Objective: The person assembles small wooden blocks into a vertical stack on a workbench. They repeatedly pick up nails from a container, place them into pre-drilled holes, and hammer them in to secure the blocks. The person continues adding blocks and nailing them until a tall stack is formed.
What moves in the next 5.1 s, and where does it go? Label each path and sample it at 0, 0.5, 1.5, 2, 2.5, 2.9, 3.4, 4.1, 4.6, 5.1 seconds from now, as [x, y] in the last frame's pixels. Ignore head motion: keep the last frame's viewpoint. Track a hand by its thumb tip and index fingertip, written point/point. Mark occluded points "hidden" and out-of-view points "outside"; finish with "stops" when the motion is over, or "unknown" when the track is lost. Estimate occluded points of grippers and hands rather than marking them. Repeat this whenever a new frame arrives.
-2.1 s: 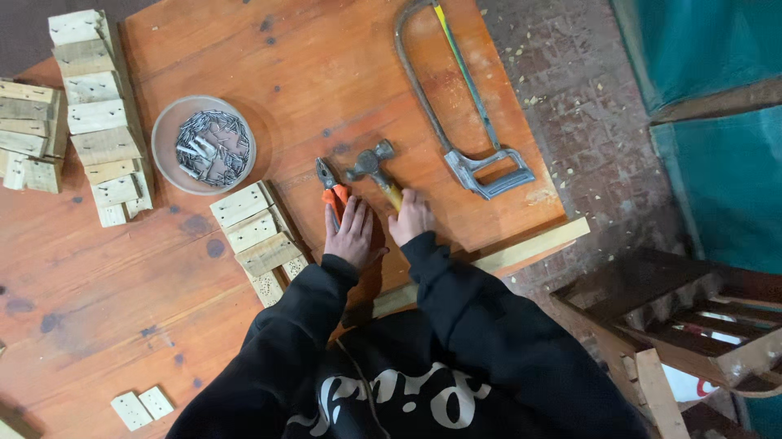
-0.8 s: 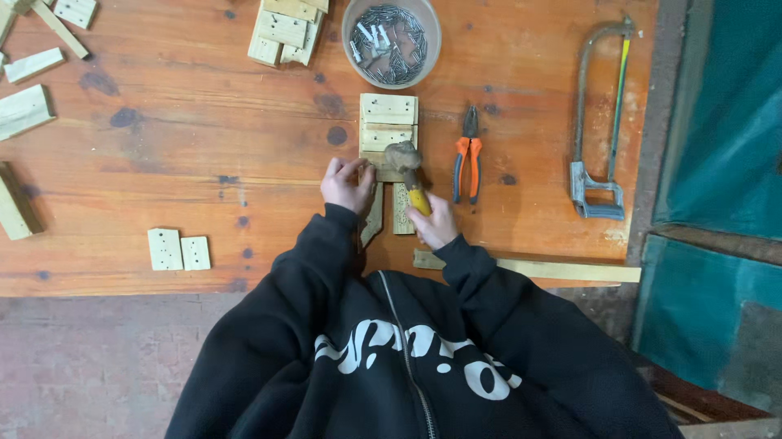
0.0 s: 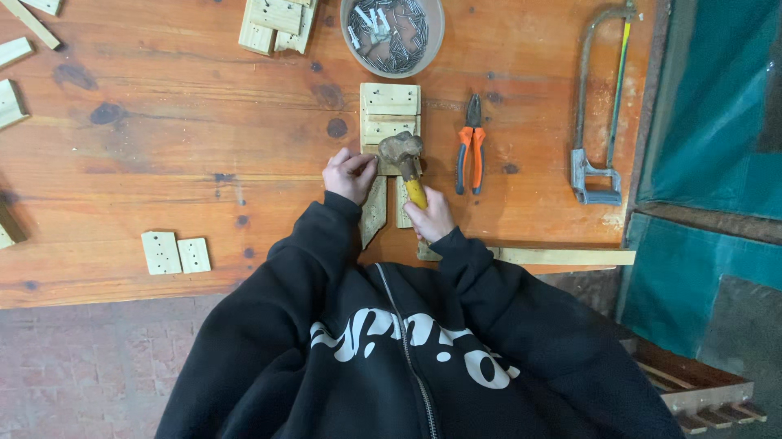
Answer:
ball-peen hammer with yellow handle: [409, 172] [403, 180] [404, 178] [411, 178] [416, 187] [477, 195] [512, 158] [511, 144] stops
left hand: [374, 161]/[374, 158] [375, 161]/[375, 159] [376, 163]/[375, 162] [376, 164]/[374, 158] [378, 165]/[376, 162] [394, 166]/[391, 162] [492, 198]/[499, 174] [490, 195]/[498, 170] [499, 195]/[505, 173] [446, 201]/[443, 193]
right hand: [408, 207]/[408, 209] [408, 207]/[412, 207] [403, 207]/[408, 208] [411, 208]/[413, 207] [413, 218]/[415, 219] [463, 219]/[480, 218] [508, 170]/[532, 162] [512, 161]/[536, 151] [520, 168]/[544, 147] [467, 195]/[469, 185]

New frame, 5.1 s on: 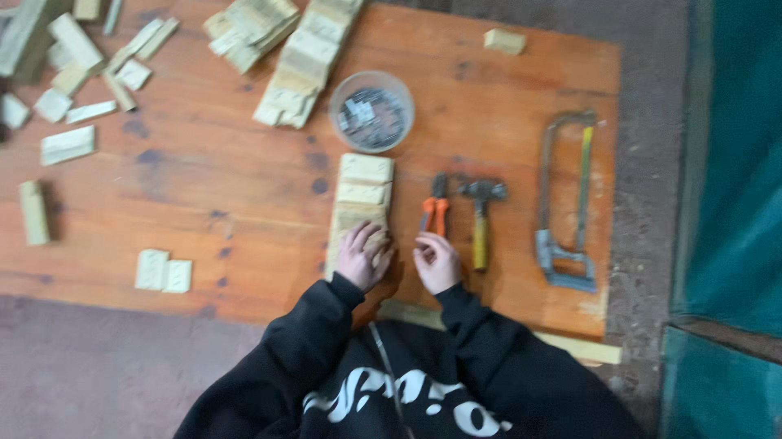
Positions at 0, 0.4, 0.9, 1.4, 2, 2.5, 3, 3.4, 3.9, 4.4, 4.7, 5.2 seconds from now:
rectangular wooden block with drilled holes: [152, 270] [152, 270] [152, 270] [152, 270] [152, 270] [150, 273] [150, 248] [138, 263] [146, 273] stops
left hand: [390, 253]/[386, 244] [322, 270]/[318, 262] [326, 264]/[322, 258] [281, 281]/[275, 276] [137, 309]/[119, 302] [130, 297]/[120, 292] [124, 271]/[108, 258] [135, 288]/[114, 281] [147, 292]/[139, 288] [223, 270]/[220, 267] [182, 293]/[179, 292] [136, 300]/[120, 293]
right hand: [415, 252]/[416, 242] [374, 265]/[372, 255] [370, 271]/[368, 263] [310, 253]/[304, 252] [170, 274]/[163, 271] [146, 262]/[136, 253] [157, 249]/[144, 237] [147, 265]/[127, 248] [175, 267]/[165, 255] [246, 272]/[242, 266] [209, 278]/[203, 274] [151, 267]/[133, 249]

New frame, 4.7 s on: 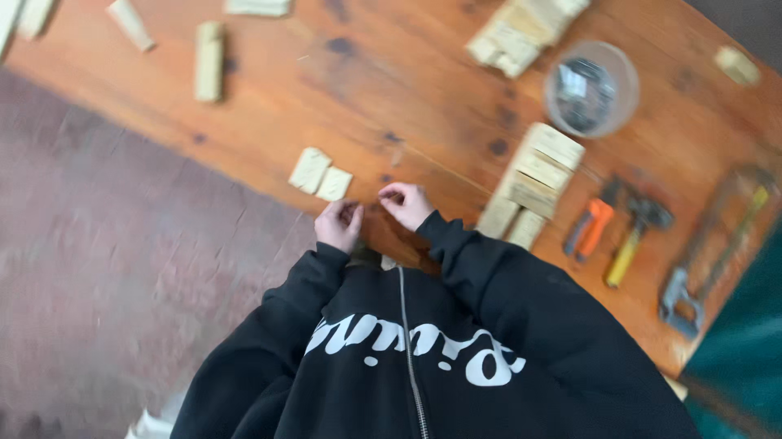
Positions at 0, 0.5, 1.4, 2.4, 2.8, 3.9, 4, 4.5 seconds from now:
rectangular wooden block with drilled holes: [309, 169] [311, 169] [485, 208] [523, 219] [525, 219] [530, 215] stops
left hand: [361, 209]/[357, 206] [306, 196]/[288, 182] [470, 218]/[470, 191] [514, 230]/[516, 207] [516, 230]/[515, 206] [578, 175]/[582, 149] [589, 169]/[593, 139] [588, 149]/[589, 113]
right hand: [383, 202]/[378, 196] [330, 169]/[320, 144] [497, 228]/[512, 205] [535, 237]/[549, 222] [536, 238]/[551, 223] [572, 193]/[577, 183] [581, 180]/[585, 169] [609, 117]/[601, 110]

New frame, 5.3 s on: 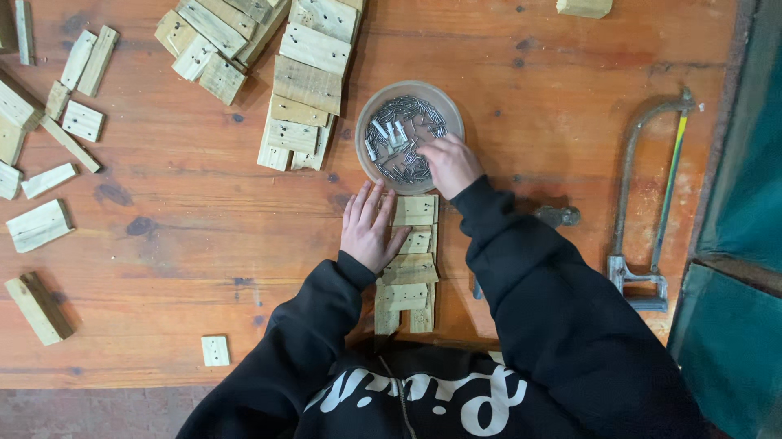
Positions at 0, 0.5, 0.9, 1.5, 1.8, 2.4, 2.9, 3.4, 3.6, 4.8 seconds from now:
small metal nail: hidden hidden hidden hidden hidden hidden hidden [417, 279] [419, 345] [425, 317]
left hand: [410, 227]/[394, 192] [407, 226]/[394, 191] [409, 226]/[394, 191] [406, 224]/[393, 190] [408, 225]/[393, 190] [408, 225]/[393, 191] [406, 227]/[393, 191] [416, 276]/[419, 269] [419, 329]/[423, 325] [423, 343]/[420, 325]
right hand: [429, 158]/[416, 153] [416, 158]/[409, 156] [404, 176]/[398, 169] [401, 178]/[398, 174] [403, 174]/[405, 175] [405, 173]/[400, 175] [412, 175]/[411, 178] [418, 285]/[422, 274] [423, 350]/[423, 350] [428, 313]/[426, 317]

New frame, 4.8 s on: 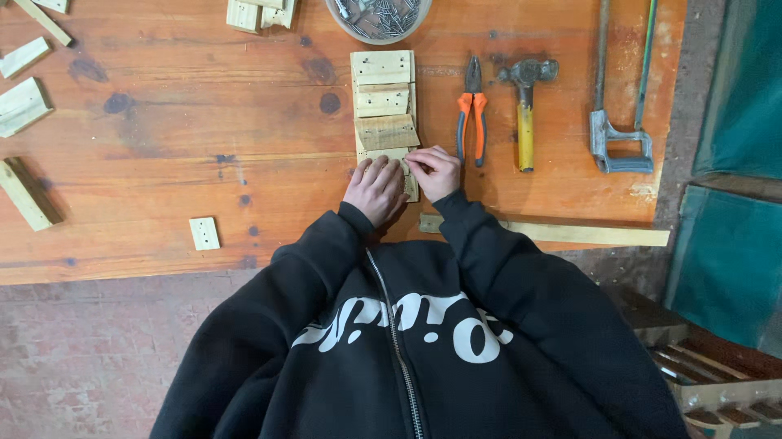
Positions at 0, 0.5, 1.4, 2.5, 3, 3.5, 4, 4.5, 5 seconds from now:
ball-peen hammer with yellow handle: [525, 109] [525, 109] [525, 109] [507, 109] [508, 130] [443, 175] [431, 184] stops
left hand: [406, 192]/[401, 169] [405, 192]/[401, 170] [411, 188]/[406, 167] [511, 164]/[524, 143] [477, 155]/[487, 127] [400, 166]/[399, 159] [404, 166]/[402, 165] stops
right hand: [408, 157]/[405, 157] [404, 161]/[401, 161] [425, 162]/[423, 156] [520, 140]/[540, 127] [512, 143]/[522, 145] [437, 204]/[446, 214] [435, 211]/[441, 218] stops

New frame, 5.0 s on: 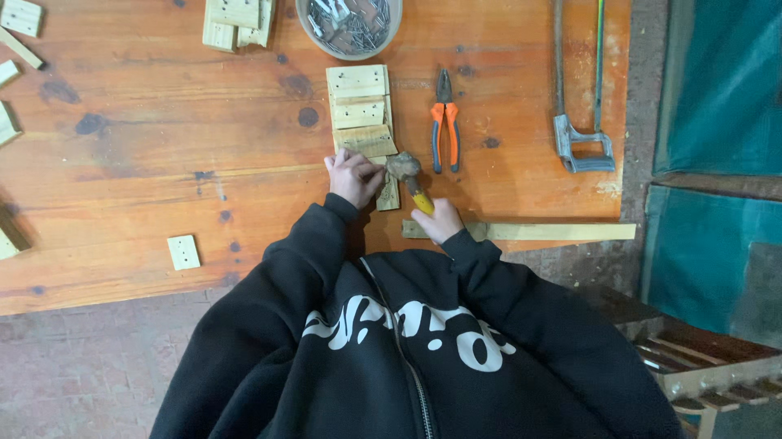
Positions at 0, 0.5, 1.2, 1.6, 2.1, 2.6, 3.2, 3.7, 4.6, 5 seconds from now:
ball-peen hammer with yellow handle: [414, 188] [410, 187] [412, 187] [409, 188] [412, 187] [411, 187] [408, 188] [410, 189] [400, 123] [378, 94]
left hand: [381, 172]/[382, 171] [381, 173]/[379, 174] [380, 173]/[378, 173] [379, 175]/[378, 174] [379, 175]/[379, 173] [380, 174]/[379, 173] [379, 173]/[381, 172] [378, 171]/[378, 171] [339, 78]/[336, 74] [337, 71]/[335, 71]
right hand: [414, 215]/[423, 223] [414, 212]/[423, 220] [413, 211]/[423, 218] [412, 212]/[424, 218] [415, 212]/[427, 218] [413, 211]/[424, 217] [412, 214]/[423, 217] [413, 213]/[423, 218] [405, 152]/[414, 122] [388, 131]/[395, 133]

